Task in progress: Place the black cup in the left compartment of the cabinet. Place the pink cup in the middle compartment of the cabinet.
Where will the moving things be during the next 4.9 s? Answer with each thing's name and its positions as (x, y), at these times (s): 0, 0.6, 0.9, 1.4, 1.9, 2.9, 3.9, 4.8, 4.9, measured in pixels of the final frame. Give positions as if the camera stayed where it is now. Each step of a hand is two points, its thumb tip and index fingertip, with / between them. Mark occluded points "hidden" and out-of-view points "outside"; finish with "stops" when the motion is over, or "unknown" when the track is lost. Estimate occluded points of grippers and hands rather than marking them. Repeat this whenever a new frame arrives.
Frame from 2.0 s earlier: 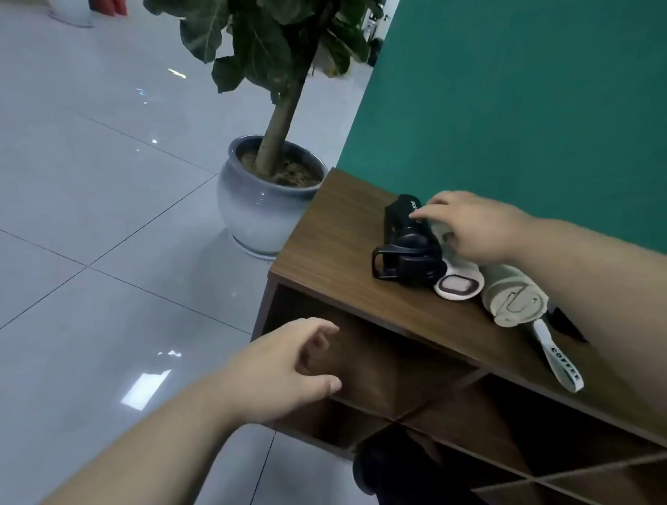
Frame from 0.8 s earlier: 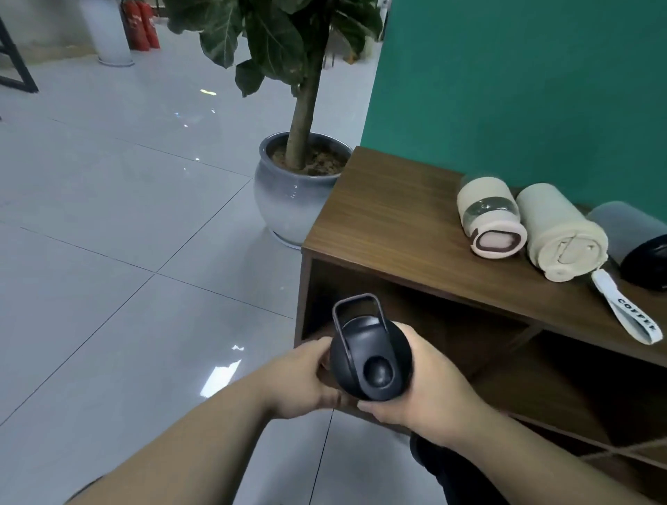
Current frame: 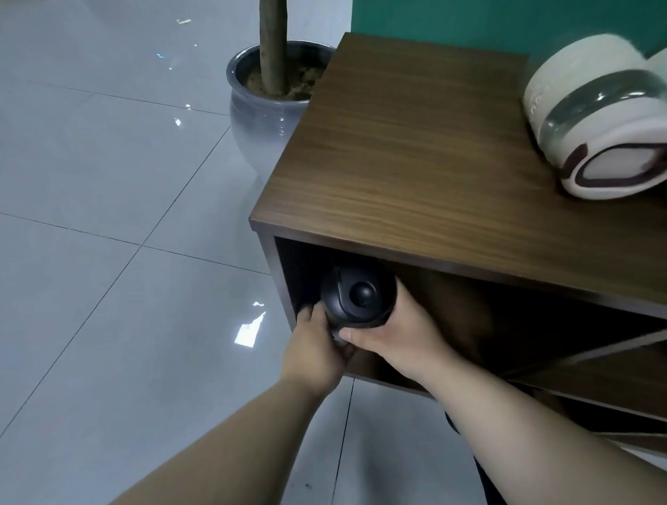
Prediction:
glass cup with pink lid: (599, 115) (599, 115) (599, 115) (599, 115) (599, 115) (599, 115) outside (469, 325) (465, 320)
left hand: (355, 336)/(343, 309) (351, 332)/(338, 302) (342, 333)/(333, 312) (342, 331)/(334, 311) (344, 339)/(333, 310) (489, 414)/(479, 361) (459, 416)/(447, 327) (461, 356)/(448, 324) (464, 349)/(446, 325)
right hand: (337, 339)/(357, 280) (343, 331)/(365, 286) (339, 331)/(368, 290) (337, 332)/(372, 295) (342, 340)/(380, 296) (646, 328)/outside outside (461, 356)/(481, 302) (456, 346)/(476, 298)

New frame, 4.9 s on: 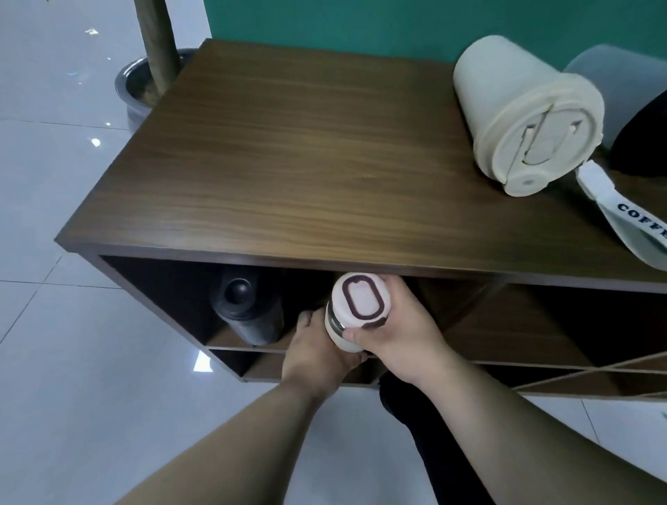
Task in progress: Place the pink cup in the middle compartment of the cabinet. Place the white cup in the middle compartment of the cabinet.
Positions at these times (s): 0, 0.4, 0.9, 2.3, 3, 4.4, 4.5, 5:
white coffee cup with strap: (526, 112) (526, 112) (526, 112) (526, 112) (516, 86) (580, 340) (563, 330) (531, 314)
left hand: (363, 337)/(354, 317) (356, 347)/(329, 305) (348, 348)/(330, 313) (391, 406)/(379, 379) (426, 378)/(424, 355) (522, 388)/(493, 324) (517, 380)/(494, 318) (485, 353)/(478, 312)
right hand: (345, 337)/(356, 287) (340, 330)/(358, 276) (340, 328)/(366, 280) (485, 394)/(480, 365) (441, 136)/(630, 36) (560, 387)/(624, 286) (543, 370)/(590, 278) (504, 342)/(537, 292)

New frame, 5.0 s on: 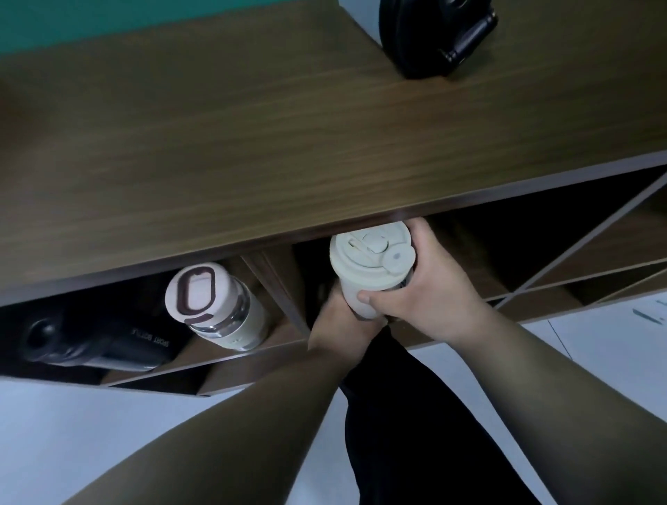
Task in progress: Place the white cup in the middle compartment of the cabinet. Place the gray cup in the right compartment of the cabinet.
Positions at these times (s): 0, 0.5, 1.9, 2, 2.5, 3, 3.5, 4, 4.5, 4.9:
gray shaker cup with black lid: (417, 29) (417, 29) (417, 29) (417, 29) (417, 29) outside (629, 215) (484, 274) (456, 259) (464, 258)
left hand: (385, 311)/(372, 270) (378, 314)/(349, 277) (375, 357)/(359, 326) (383, 363)/(378, 334) (314, 103)/(311, 91) (316, 123)/(311, 126) (532, 337)/(496, 139) (506, 329)/(475, 266) (460, 301)/(429, 268) (462, 301)/(424, 264)
right hand: (363, 301)/(379, 240) (346, 300)/(383, 226) (419, 347)/(414, 271) (443, 321)/(434, 273) outside outside outside (471, 294)/(551, 204) (459, 286)/(471, 212) (482, 286)/(475, 222)

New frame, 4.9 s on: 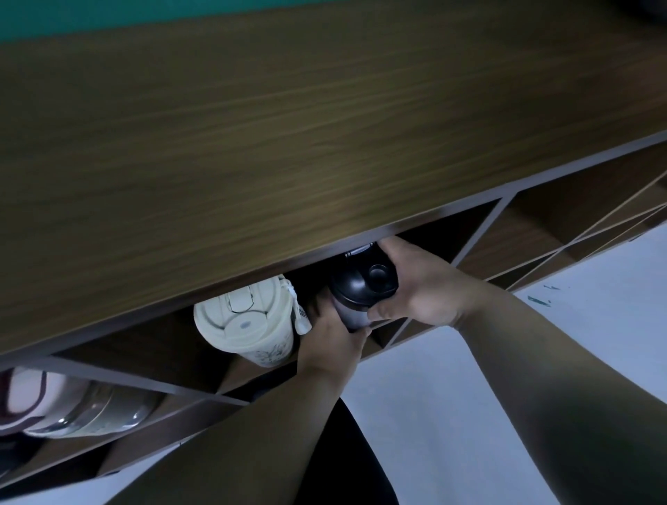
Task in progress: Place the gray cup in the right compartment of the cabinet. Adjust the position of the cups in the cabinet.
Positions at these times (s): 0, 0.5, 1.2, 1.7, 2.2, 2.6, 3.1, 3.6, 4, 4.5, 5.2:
glass cup with pink lid: (69, 402) (69, 402) (69, 402) (69, 402) (69, 402) (69, 402) (69, 402) (69, 402) (69, 402) (69, 402) (76, 377)
white coffee cup with strap: (248, 322) (248, 322) (248, 322) (248, 322) (248, 322) (248, 322) (248, 313) (254, 308) (269, 318) stops
gray shaker cup with black lid: (362, 285) (362, 284) (363, 286) (364, 284) (367, 285) (376, 282) stops
left hand: (369, 326)/(330, 292) (366, 324)/(336, 294) (371, 326)/(337, 284) (370, 322)/(335, 292) (366, 331)/(338, 287) (320, 430)/(314, 393) (285, 357)/(255, 314) (275, 348)/(248, 321) (229, 478)/(228, 438) (96, 451)/(50, 389) (83, 433)/(61, 376)
right hand: (372, 318)/(356, 254) (363, 318)/(354, 242) (362, 329)/(390, 239) (352, 306)/(367, 238) (356, 313)/(385, 233) (353, 373)/(355, 318) (192, 355)/(248, 282) (203, 341)/(251, 285) (213, 391)/(258, 303) outside/(70, 339) outside/(21, 365)

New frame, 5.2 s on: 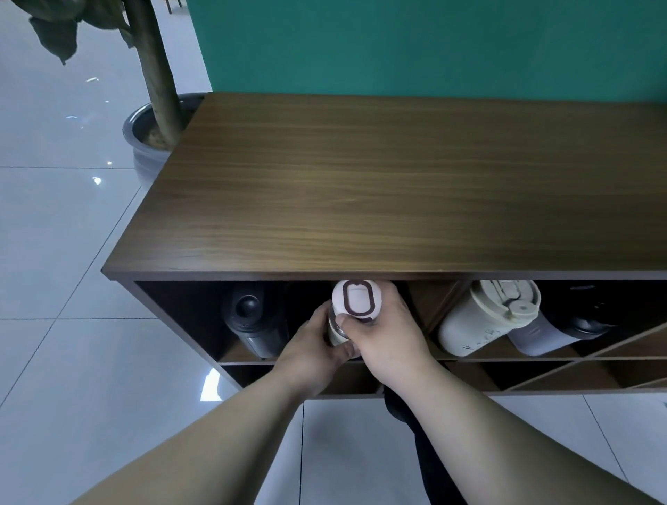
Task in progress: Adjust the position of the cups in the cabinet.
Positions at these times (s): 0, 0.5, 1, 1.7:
left hand: (360, 346)/(347, 305) (356, 379)/(352, 353) (259, 361)/(233, 328) (253, 349)/(251, 331)
right hand: (337, 318)/(357, 288) (322, 333)/(352, 290) (237, 340)/(276, 279) (238, 334)/(274, 274)

